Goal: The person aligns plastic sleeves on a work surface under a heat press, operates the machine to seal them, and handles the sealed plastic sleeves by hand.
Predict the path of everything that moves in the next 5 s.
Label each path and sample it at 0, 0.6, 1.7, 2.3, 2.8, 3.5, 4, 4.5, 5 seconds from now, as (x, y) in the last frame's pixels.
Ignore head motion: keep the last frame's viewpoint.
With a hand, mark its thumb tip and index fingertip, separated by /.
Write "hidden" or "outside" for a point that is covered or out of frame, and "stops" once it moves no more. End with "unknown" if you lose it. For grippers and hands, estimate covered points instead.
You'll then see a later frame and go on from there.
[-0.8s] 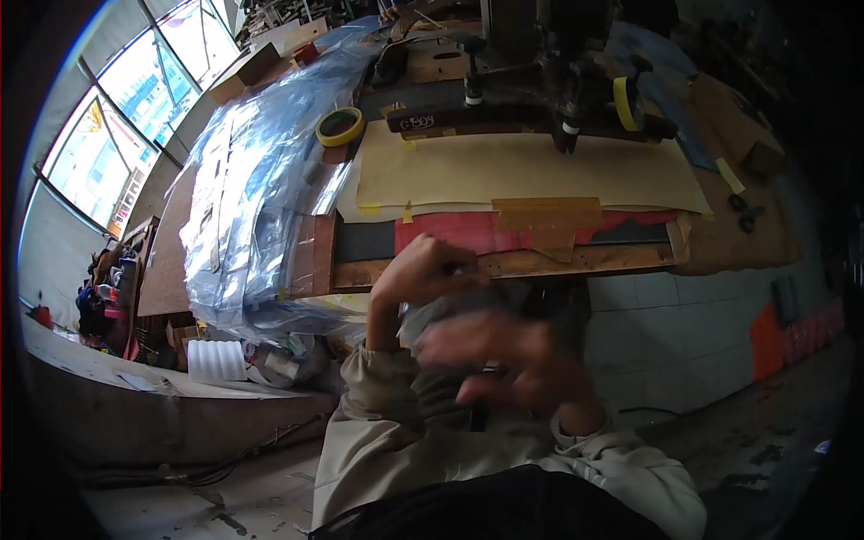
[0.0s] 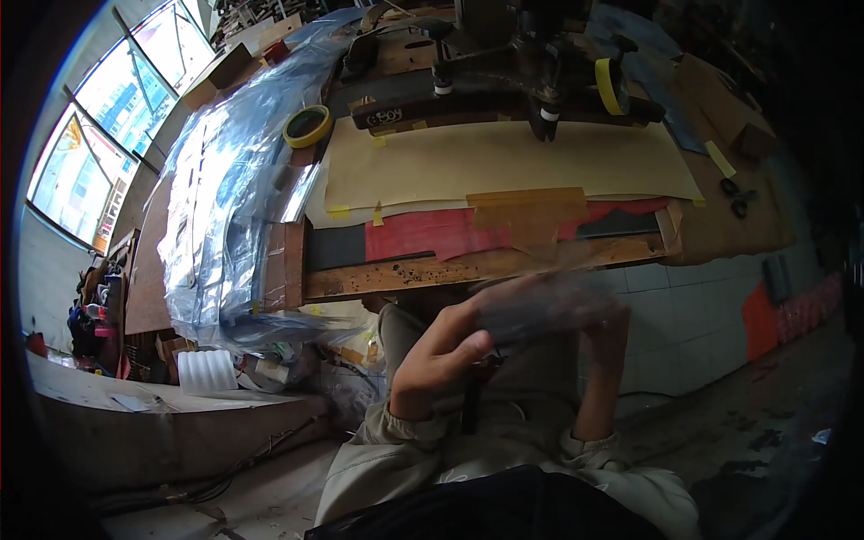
bunch of clear plastic sleeves: (533, 308) (524, 283) (510, 244) (479, 224) (481, 223) (489, 257) (448, 328) (273, 399) (269, 396)
long clear plastic sleeve: hidden hidden hidden hidden hidden hidden (597, 378) (571, 335) (551, 282)
left hand: (486, 339)/(519, 278) (479, 293)/(485, 232) (467, 213)/(442, 170) (453, 181)/(456, 163) (459, 189)/(447, 163) (421, 317)/(441, 309) (415, 329)/(435, 301) (204, 417)/(190, 389) unknown
right hand: (579, 314)/(579, 321) (569, 307)/(560, 298) (603, 243)/(589, 252) (510, 185)/(500, 188) (488, 204)/(486, 202) (584, 235)/(567, 242) (688, 337)/(662, 335) unknown

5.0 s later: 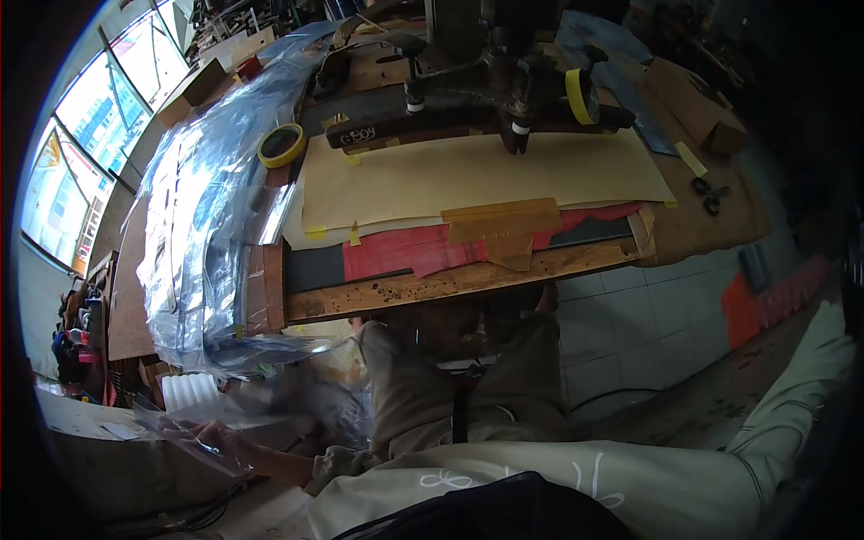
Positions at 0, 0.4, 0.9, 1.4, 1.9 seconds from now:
bunch of clear plastic sleeves: (258, 419) (254, 417) (308, 374) (444, 263) (440, 265)
long clear plastic sleeve: (528, 291) (470, 181) hidden hidden hidden

